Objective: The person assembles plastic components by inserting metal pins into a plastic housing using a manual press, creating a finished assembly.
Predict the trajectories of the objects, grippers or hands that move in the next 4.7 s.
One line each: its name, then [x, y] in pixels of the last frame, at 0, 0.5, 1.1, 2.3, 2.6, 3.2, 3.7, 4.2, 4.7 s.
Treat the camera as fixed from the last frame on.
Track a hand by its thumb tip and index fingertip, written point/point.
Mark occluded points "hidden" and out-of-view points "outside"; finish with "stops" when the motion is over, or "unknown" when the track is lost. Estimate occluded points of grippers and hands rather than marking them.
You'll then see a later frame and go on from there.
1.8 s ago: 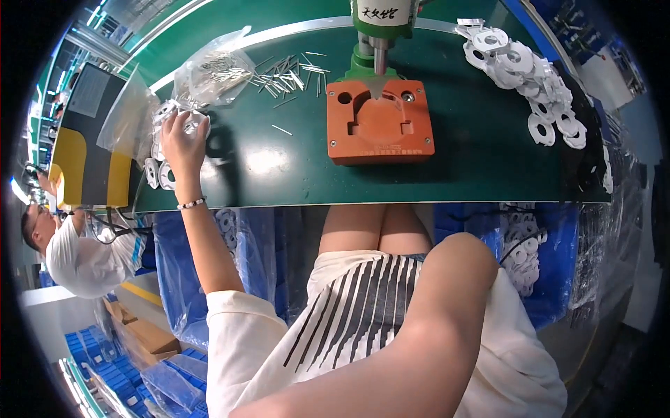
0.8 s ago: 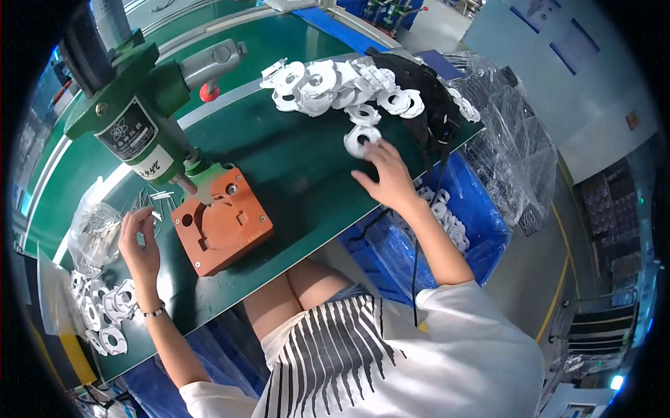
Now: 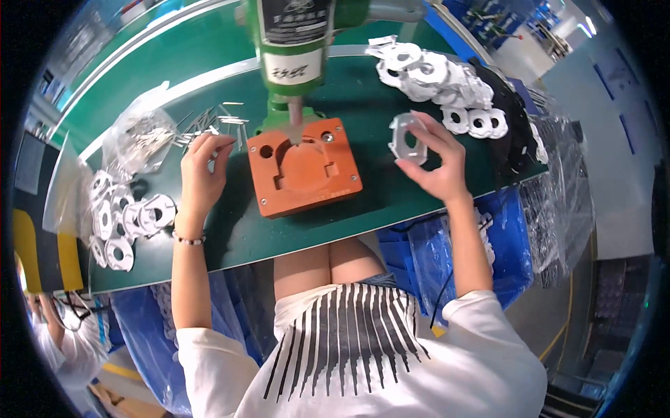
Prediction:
white plastic ring housing: [409, 139] [300, 165] [299, 164] [297, 167] [303, 167] stops
thin metal pin: [229, 141] [229, 143] [287, 129] [287, 133] hidden hidden hidden hidden hidden
steel press lever with red knob: [323, 35] [323, 35] [323, 35] [323, 35] [323, 35] outside outside [402, 125] hidden
left hand: [227, 146]/[231, 140] [225, 148]/[226, 140] [281, 129]/[278, 123] [287, 136]/[286, 123] [271, 141]/[267, 115] [253, 153]/[255, 124] [295, 145]/[305, 122] [267, 148]/[284, 132] [265, 154]/[282, 140]
right hand: [396, 165]/[403, 131] [298, 197]/[299, 153] [297, 206]/[295, 161] [295, 211]/[296, 165] [361, 191]/[368, 143] outside unknown

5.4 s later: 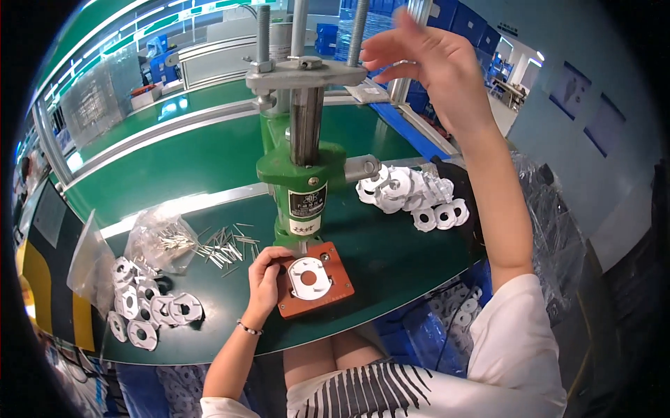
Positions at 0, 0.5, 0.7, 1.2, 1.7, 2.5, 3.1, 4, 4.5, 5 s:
threaded press stop bolt: [358, 31] [370, 40] [368, 44] [389, 30] [379, 23] [393, 18] [371, 26] [392, 18] stops
right hand: [397, 20]/[370, 43] [364, 28]/[370, 43] [389, 26]/[362, 39] [382, 6]/[367, 13] [398, 5]/[352, 2] [393, 22]/[375, 23] outside [577, 134]/[433, 50] [442, 378]/[390, 330] [359, 179]/[366, 157]

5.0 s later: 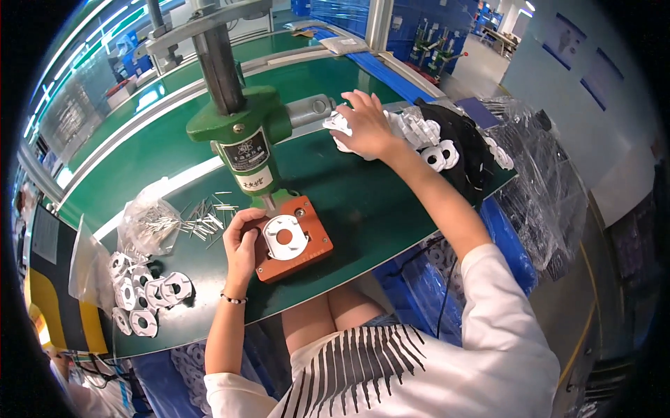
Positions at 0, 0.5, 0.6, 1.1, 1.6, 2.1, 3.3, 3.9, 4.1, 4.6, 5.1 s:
white plastic ring housing: hidden hidden hidden hidden hidden [351, 203] [368, 201] stops
left hand: [253, 232]/[260, 215] [255, 232]/[264, 215] [254, 232]/[262, 214] [260, 238]/[268, 222] [258, 240]/[267, 225] [259, 240]/[269, 225] [232, 31]/[221, 17] [205, 57]/[112, 51] [186, 99]/[98, 101] [130, 180]/[79, 185] [222, 213]/[223, 205]
right hand: [332, 129]/[336, 106] [335, 150]/[331, 128] [338, 160]/[330, 136] [335, 159]/[335, 147] [329, 152]/[331, 147] [354, 219]/[363, 217] [273, 1]/outside outside outside unknown

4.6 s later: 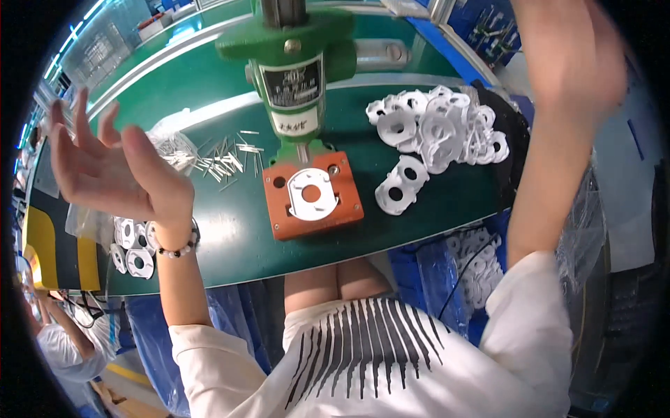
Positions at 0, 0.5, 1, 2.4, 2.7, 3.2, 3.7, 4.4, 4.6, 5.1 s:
white plastic ring housing: [311, 193] [311, 193] [305, 200] [181, 208] stops
white plastic ring housing: [395, 194] [392, 198] [384, 200] [338, 232] [314, 195] [316, 198] [305, 200] stops
left hand: [130, 121]/[67, 131] [241, 163]/[243, 154] [312, 220]/[298, 170] [328, 215]/[326, 192] [303, 192]/[299, 178] [319, 219]/[310, 187] [294, 213]/[299, 201] [312, 213]/[303, 184] [314, 214]/[307, 181] [304, 219]/[297, 193]

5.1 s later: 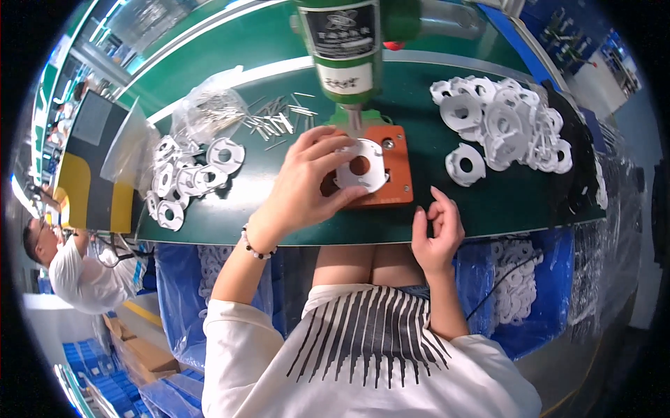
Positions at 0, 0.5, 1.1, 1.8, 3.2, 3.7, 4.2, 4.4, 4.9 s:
thin metal pin: [275, 145] [277, 144] [281, 139] [304, 111] [265, 120] [339, 129] [353, 138] stops
left hand: [352, 186]/[350, 156] [268, 150]/[263, 144] [263, 135]/[271, 123] [294, 117]/[303, 104] [272, 128]/[275, 116] [349, 131]/[347, 127] [351, 139]/[345, 133] [350, 141]/[345, 134] [350, 147]/[347, 137]
right hand: [420, 210]/[432, 188] [419, 210]/[427, 190] [419, 212]/[420, 201] [418, 214]/[421, 200] [418, 212]/[419, 203] [375, 222]/[383, 191] [365, 213]/[365, 189] stops

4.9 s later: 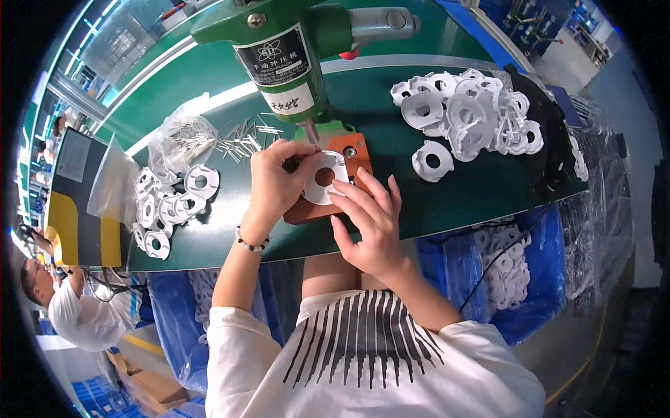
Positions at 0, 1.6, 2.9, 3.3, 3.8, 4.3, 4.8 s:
white plastic ring housing: [325, 177] [337, 180] [324, 171] [198, 191] stops
white plastic ring housing: [432, 161] [432, 161] [432, 161] [432, 161] [438, 157] [337, 184] [297, 191]
steel press lever with red knob: [353, 49] outside [365, 57] [351, 47] stops
left hand: [317, 158]/[313, 149] [335, 215]/[331, 200] [334, 188]/[317, 139] [205, 199]/[188, 175] [429, 176]/[444, 153] [320, 186]/[313, 142] [293, 195]/[306, 157]

